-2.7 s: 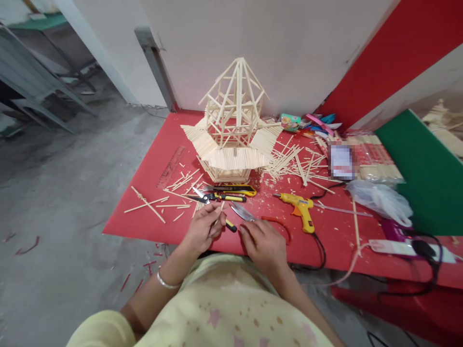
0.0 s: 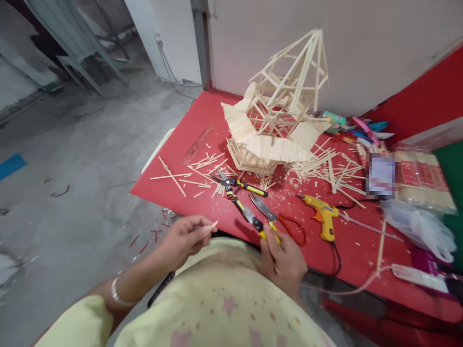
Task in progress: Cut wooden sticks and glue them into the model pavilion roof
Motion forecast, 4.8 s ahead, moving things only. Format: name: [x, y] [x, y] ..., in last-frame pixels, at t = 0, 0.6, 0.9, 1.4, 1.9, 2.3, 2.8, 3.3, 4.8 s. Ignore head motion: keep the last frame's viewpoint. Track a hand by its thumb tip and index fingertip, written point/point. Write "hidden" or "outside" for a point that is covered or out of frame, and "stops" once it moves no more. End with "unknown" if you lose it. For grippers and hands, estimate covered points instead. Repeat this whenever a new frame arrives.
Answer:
short wooden stick: [213, 227] [225, 224] [240, 212] [258, 186] [290, 132] [294, 95] [301, 89] stops
yellow utility knife: [263, 228] [253, 230] [256, 189] [271, 184] stops
left hand: [213, 228]/[213, 231] [227, 221]/[227, 225] [240, 212]/[240, 217] [265, 179]/[261, 181] unknown
right hand: [266, 240]/[270, 225] [256, 238]/[254, 222] [261, 197]/[259, 183] [256, 205]/[248, 205] [281, 145]/[271, 158] [286, 113]/[274, 129] [288, 107]/[275, 125] [290, 108]/[281, 123] [291, 109]/[285, 122]

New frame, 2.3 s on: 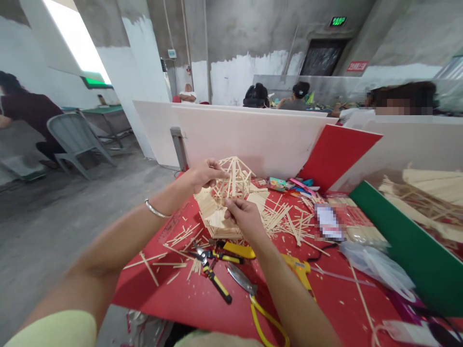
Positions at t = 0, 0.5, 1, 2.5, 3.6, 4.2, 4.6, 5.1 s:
short wooden stick: [229, 188] [233, 184] [233, 183] [233, 183] [221, 260] [215, 266] [214, 264] [210, 264]
yellow utility knife: [237, 250] [237, 250] [237, 250] [237, 250] [237, 250] [237, 250] [237, 250] [228, 245]
left hand: [232, 176]/[219, 171] [236, 177]/[221, 170] [235, 173]/[222, 166] [234, 170]/[223, 166] [221, 262]/[221, 255] [218, 269]/[217, 265] [214, 266]/[217, 266] [211, 263]/[213, 266]
right hand: [226, 200]/[224, 208] [227, 195]/[225, 204] [228, 196]/[228, 203] [229, 196]/[231, 201] [217, 283]/[217, 294] [241, 279]/[238, 277] [237, 261]/[236, 256] [235, 250]/[232, 240]

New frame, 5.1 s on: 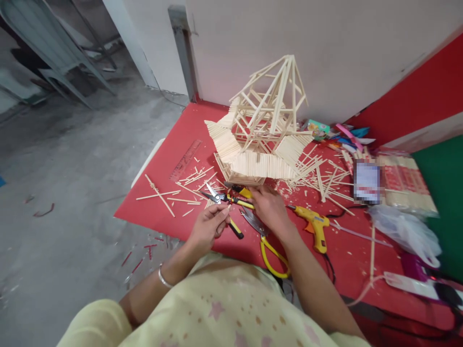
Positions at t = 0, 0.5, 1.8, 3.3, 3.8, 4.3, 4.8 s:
short wooden stick: [227, 209] [223, 214] hidden [271, 118] [277, 109] stops
yellow utility knife: [246, 193] [244, 228] [238, 238] [270, 205] stops
left hand: [228, 209]/[230, 210] [232, 213]/[231, 220] [218, 225]/[216, 235] [271, 74]/[254, 73] [289, 92]/[263, 77] [282, 90]/[263, 75] [283, 89]/[265, 75]
right hand: [253, 198]/[250, 187] [248, 241]/[248, 220] [244, 249]/[242, 229] [264, 136]/[251, 154] [266, 127]/[254, 145] [266, 128]/[256, 145] [268, 137]/[268, 135]

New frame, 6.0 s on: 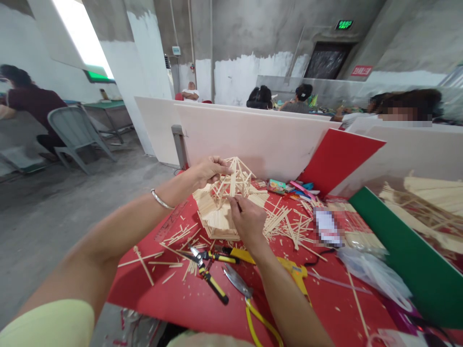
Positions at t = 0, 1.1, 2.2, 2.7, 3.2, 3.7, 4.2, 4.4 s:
right hand: [231, 199]/[232, 200] [230, 200]/[232, 198] [230, 202]/[230, 194] [232, 201]/[235, 192] [233, 201]/[236, 191] [234, 202]/[231, 193] [228, 202]/[226, 195] [225, 204]/[223, 197]

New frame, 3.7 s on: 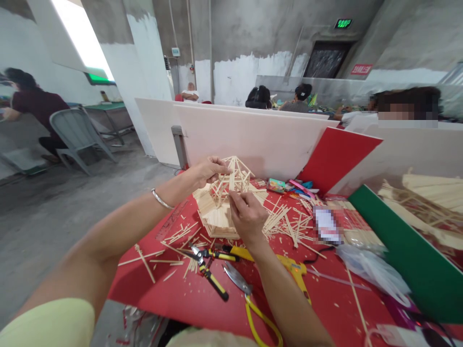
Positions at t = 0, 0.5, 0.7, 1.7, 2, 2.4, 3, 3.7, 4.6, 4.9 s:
short wooden stick: [231, 182] [231, 184] [229, 184] [211, 202] [206, 193] [214, 196] [221, 188] stops
yellow hot glue gun: [297, 269] [297, 269] [297, 269] [293, 270] [306, 260] [299, 193] [263, 155] [263, 165] stops
left hand: [233, 171]/[224, 166] [233, 172]/[223, 168] [230, 171]/[221, 169] [212, 207]/[216, 205] [207, 200]/[207, 199] [214, 204]/[213, 205] [221, 200]/[220, 200] [222, 197]/[222, 197] [222, 200]/[222, 201] [222, 201]/[221, 201]
right hand: [233, 200]/[230, 192] [227, 201]/[225, 193] [224, 202]/[222, 195] [299, 290]/[304, 282] [300, 273]/[305, 271] [277, 208]/[296, 208] [259, 166]/[276, 157] [260, 177]/[273, 168] [263, 179]/[274, 170] [263, 179]/[275, 170]

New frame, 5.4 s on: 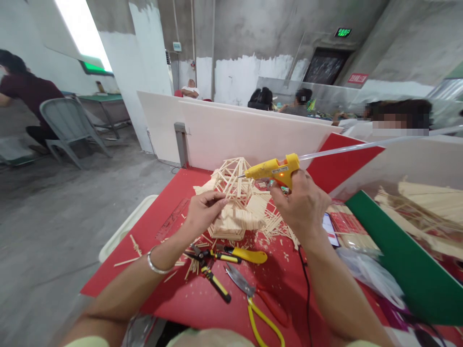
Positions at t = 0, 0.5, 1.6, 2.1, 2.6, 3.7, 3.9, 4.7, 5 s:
short wooden stick: [227, 193] [226, 189] [227, 171] [229, 181] [229, 184] [243, 195] [236, 198] [238, 186] [239, 186]
yellow hot glue gun: [279, 170] [274, 172] [275, 179] [264, 176] [261, 179] [295, 276] stops
left hand: [230, 201]/[227, 198] [225, 200]/[227, 198] [230, 183]/[226, 183] [227, 184]/[226, 185] [225, 187]/[224, 188] [240, 194]/[236, 196] [239, 195]/[235, 198] [242, 175]/[228, 171] [241, 175]/[228, 170]
right hand: [276, 182]/[288, 174] [275, 183]/[283, 175] [275, 189]/[282, 183] [271, 187]/[276, 182] [270, 189]/[274, 180] [249, 224]/[245, 225] [234, 206]/[229, 211] [234, 197]/[229, 204] [234, 196]/[229, 204]

